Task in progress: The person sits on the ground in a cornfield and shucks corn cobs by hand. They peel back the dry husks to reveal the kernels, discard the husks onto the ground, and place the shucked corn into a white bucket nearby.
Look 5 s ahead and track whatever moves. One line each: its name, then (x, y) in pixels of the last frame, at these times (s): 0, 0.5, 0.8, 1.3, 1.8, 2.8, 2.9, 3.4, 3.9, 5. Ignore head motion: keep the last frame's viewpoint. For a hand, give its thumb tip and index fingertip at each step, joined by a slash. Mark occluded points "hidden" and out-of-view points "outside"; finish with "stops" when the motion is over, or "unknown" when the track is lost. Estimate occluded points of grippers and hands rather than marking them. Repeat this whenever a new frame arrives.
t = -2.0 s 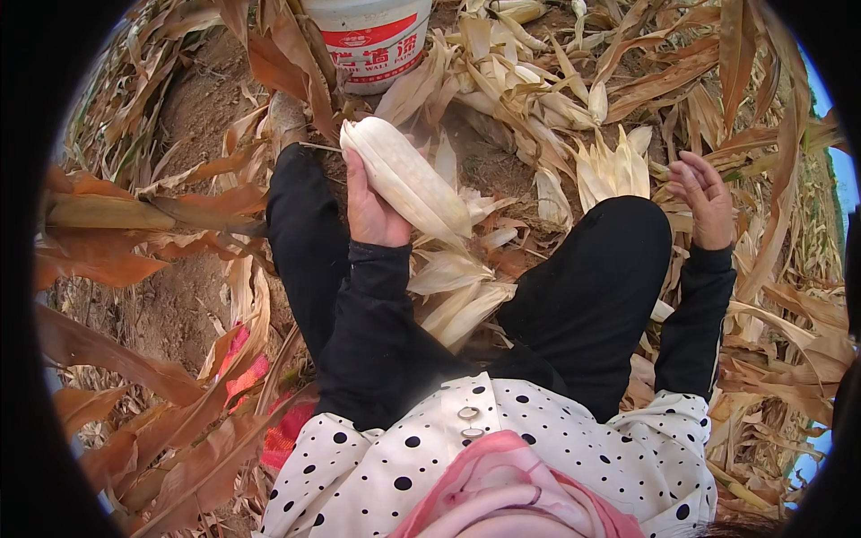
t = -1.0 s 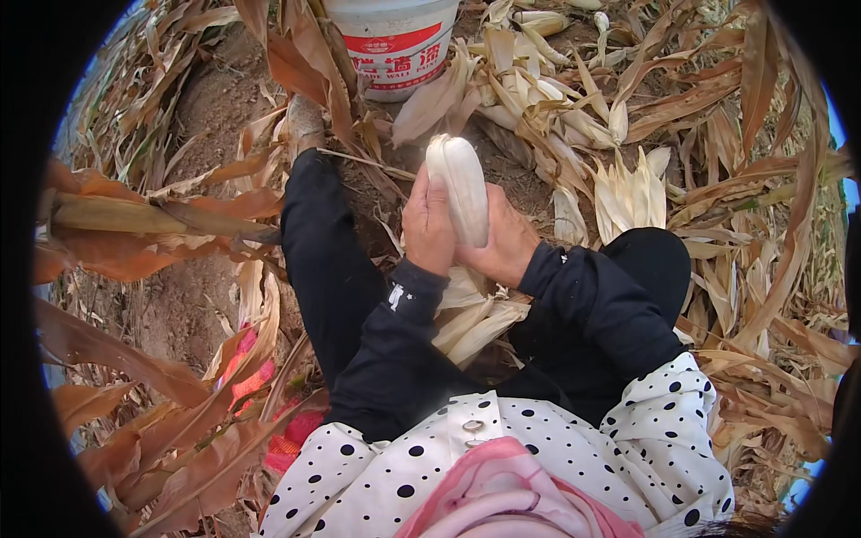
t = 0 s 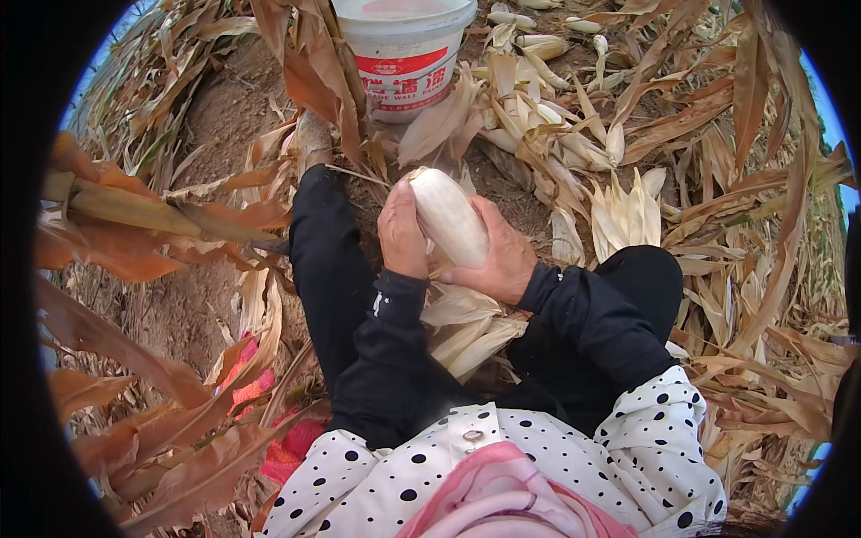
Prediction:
yellow corn cob, initially in pale husk: (449, 218) (471, 225) (506, 212) (479, 237) (472, 228) (423, 204) (435, 206) (447, 232) (448, 240) (555, 166)
left hand: (402, 183)/(427, 176) (411, 192)/(423, 186) (397, 187)/(400, 180) (431, 186)/(483, 198) (484, 216)/(471, 180) (386, 182)/(405, 166) (399, 187)/(421, 170) (402, 184)/(428, 187) (397, 197)/(415, 198) (386, 196)/(392, 198)
right hand: (449, 277)/(471, 197) (469, 249)/(459, 217) (505, 200)/(496, 198) (476, 251)/(461, 223) (491, 186)/(487, 175) (470, 244)/(465, 229) (461, 246)/(458, 214) (456, 279)/(468, 242) (467, 281)/(469, 238) (567, 146)/(562, 137)

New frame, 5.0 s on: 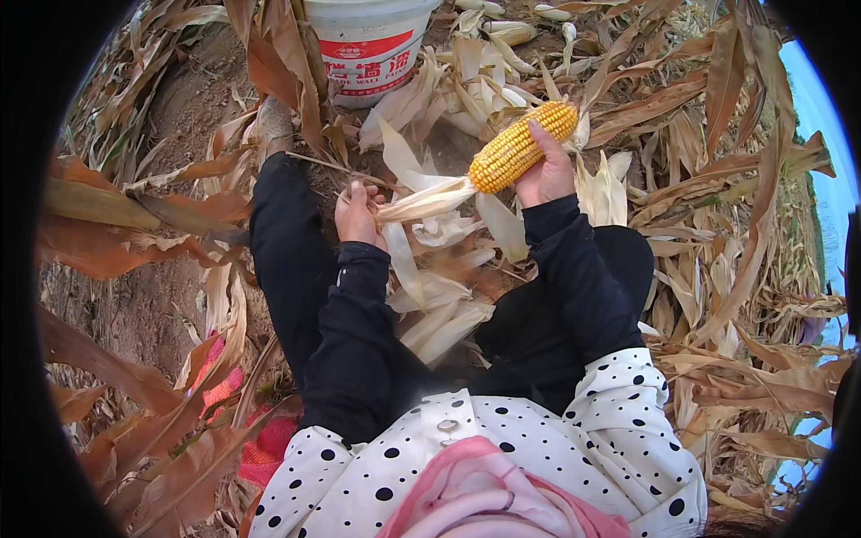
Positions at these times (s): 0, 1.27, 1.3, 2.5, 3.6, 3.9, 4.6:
yellow corn cob, initially in pale husk: (522, 147) (410, 225) (415, 228) (444, 256) (391, 204) (354, 195) (350, 199)
bunch of pale corn husks: (424, 202) (407, 134) (415, 136) (430, 138) (493, 146) (418, 285) (418, 285)
left hand: (350, 180)/(356, 182) (382, 170)/(425, 169) (389, 173)/(432, 172) (418, 195)/(469, 208) (374, 180)/(388, 176) (330, 167)/(344, 164) (326, 168)/(337, 169)
right hand: (534, 127)/(529, 119) (475, 156)/(462, 157) (475, 153)/(461, 153) (464, 146)/(446, 170) (475, 175)/(470, 178) (441, 237)/(440, 227) (454, 214)/(465, 218)

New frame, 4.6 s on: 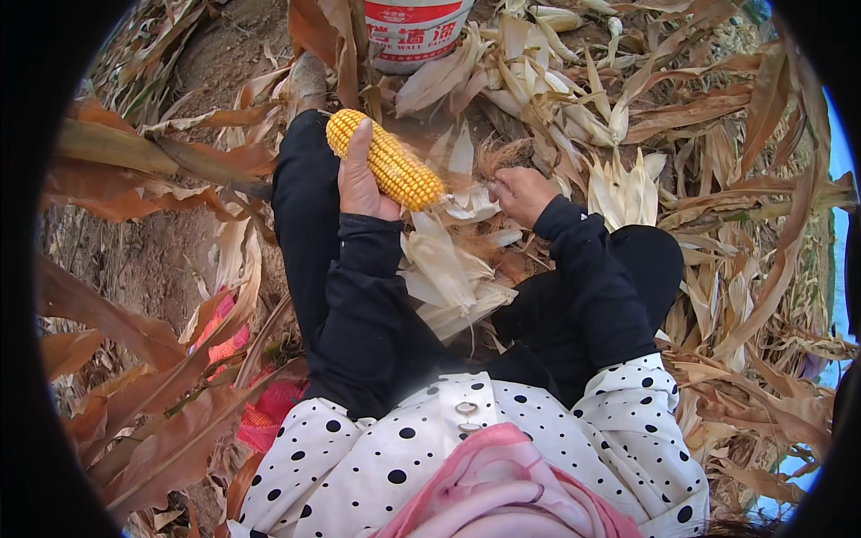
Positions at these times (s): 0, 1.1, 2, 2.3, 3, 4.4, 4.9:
yellow corn cob, initially in pale husk: (385, 160) outside hidden hidden hidden hidden hidden
ear of corn with pointed cream husk: (433, 81) (433, 81) (433, 81) (433, 81) (433, 81) (434, 77) (521, 55)
left hand: (364, 125)/(374, 128) (396, 132)/(399, 117) (186, 134)/(194, 154) (187, 133)/(193, 150) (196, 148)/(205, 165) (428, 108)/(411, 91) (505, 78)/(505, 63)
right hand: (490, 189)/(500, 194) outside (633, 298)/(643, 292) (622, 349)/(632, 344) (621, 350)/(625, 351) (643, 355)/(644, 352) (702, 240)/(699, 228)

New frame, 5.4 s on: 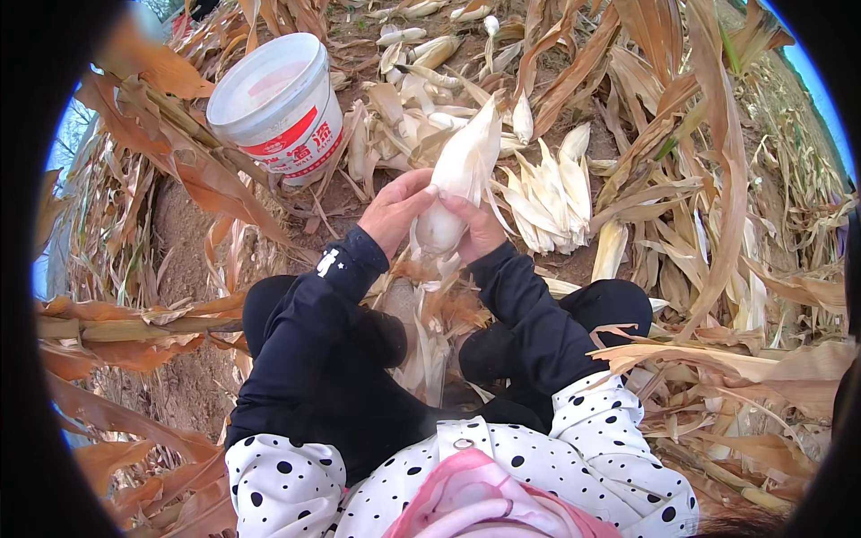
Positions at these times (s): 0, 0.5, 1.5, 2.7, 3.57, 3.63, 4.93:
ear of corn with pointed cream husk: (457, 182) (453, 241) (464, 256) (518, 217) (449, 227) stops
left hand: (435, 183)/(443, 170) (427, 197)/(437, 198) (413, 222)/(423, 222) (395, 229)/(367, 203) (429, 243)/(440, 241) (429, 243)/(440, 241) (434, 236)/(445, 228)
right hand: (446, 195)/(438, 175) (444, 278)/(458, 249) (470, 244)/(454, 238) (511, 208)/(526, 192) (468, 245)/(469, 239) (469, 245)/(469, 241) (476, 237)/(473, 237)

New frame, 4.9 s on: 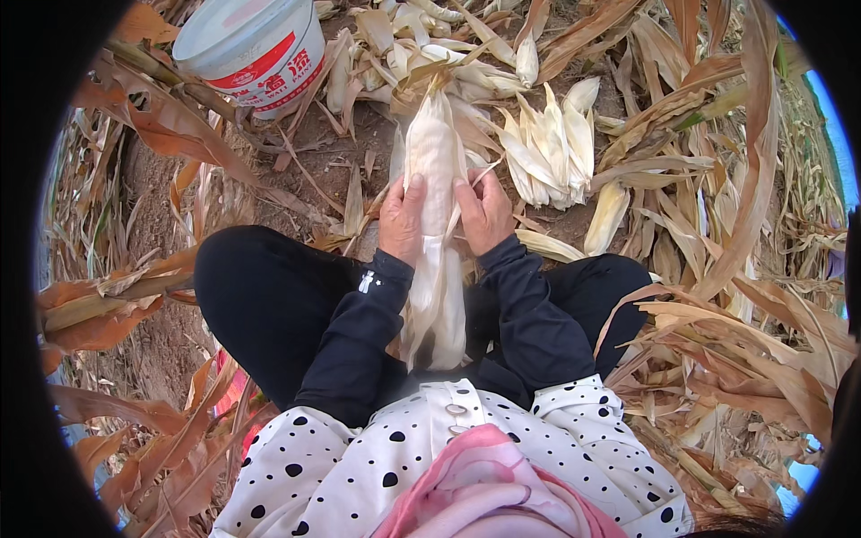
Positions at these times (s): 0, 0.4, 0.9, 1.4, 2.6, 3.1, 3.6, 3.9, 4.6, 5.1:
ear of corn with pointed cream husk: (432, 164) (467, 182) (459, 196) (434, 191) (379, 209) (398, 213) (428, 199) (420, 197) (412, 212) (450, 185)
cream corn husk leaf: hidden hidden hidden (482, 190) (432, 169) (484, 153) (609, 115) (589, 179) stops
left hand: (418, 178)/(431, 170) (444, 193)/(465, 191) (473, 222)/(467, 196) (454, 198)/(437, 183) (370, 180)/(407, 174) (375, 174)/(412, 182) (399, 166)/(428, 167) (401, 169)/(409, 154) (367, 169)/(386, 164) (388, 179)/(396, 177)
right hand: (466, 183)/(463, 182) (495, 163)/(476, 166) (484, 162)/(468, 168) (497, 163)/(465, 161) (405, 231)/(391, 229) (477, 183)/(469, 185) (594, 140)/(612, 139) (475, 195)/(480, 166) (419, 264)/(431, 224) (440, 234)/(437, 193)

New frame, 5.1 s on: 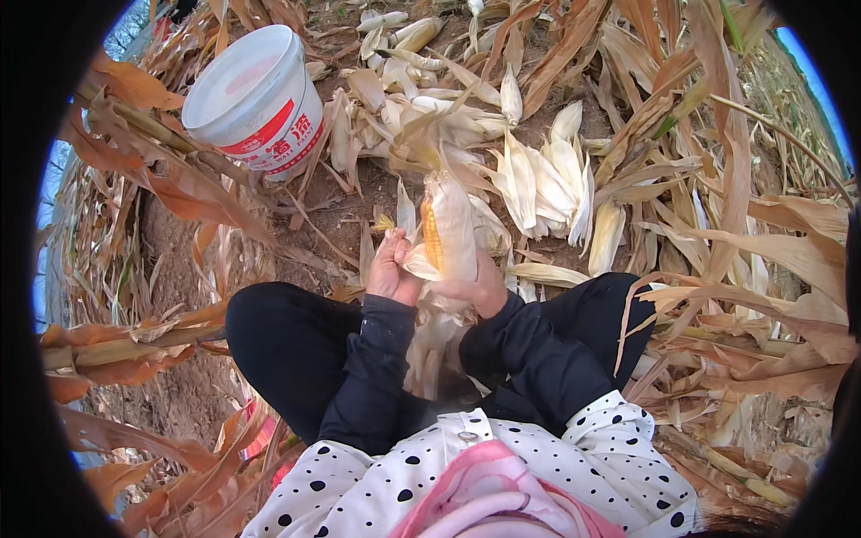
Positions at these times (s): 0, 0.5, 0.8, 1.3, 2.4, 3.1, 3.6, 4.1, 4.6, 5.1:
ear of corn with pointed cream husk: (448, 231) (486, 220) (471, 223) (431, 286) (428, 273) (427, 289) (432, 305) (431, 307) (429, 270) (508, 218)
left hand: (393, 232)/(400, 230) (475, 276)/(478, 298) (388, 220)/(419, 233) (370, 215)/(395, 232) (359, 222)/(405, 211) (379, 231)/(398, 236) (391, 232)/(401, 257) (360, 223)/(396, 262) (337, 220)/(363, 249) (297, 226)/(330, 251)
right hand: (442, 277)/(437, 241) (496, 217)/(475, 223) (482, 226)/(461, 231) (454, 302)/(433, 303) (456, 299)/(428, 294) (457, 310)/(427, 308) (475, 318)/(422, 328) (472, 317)/(421, 324) (424, 306)/(423, 265) (545, 196)/(520, 192)

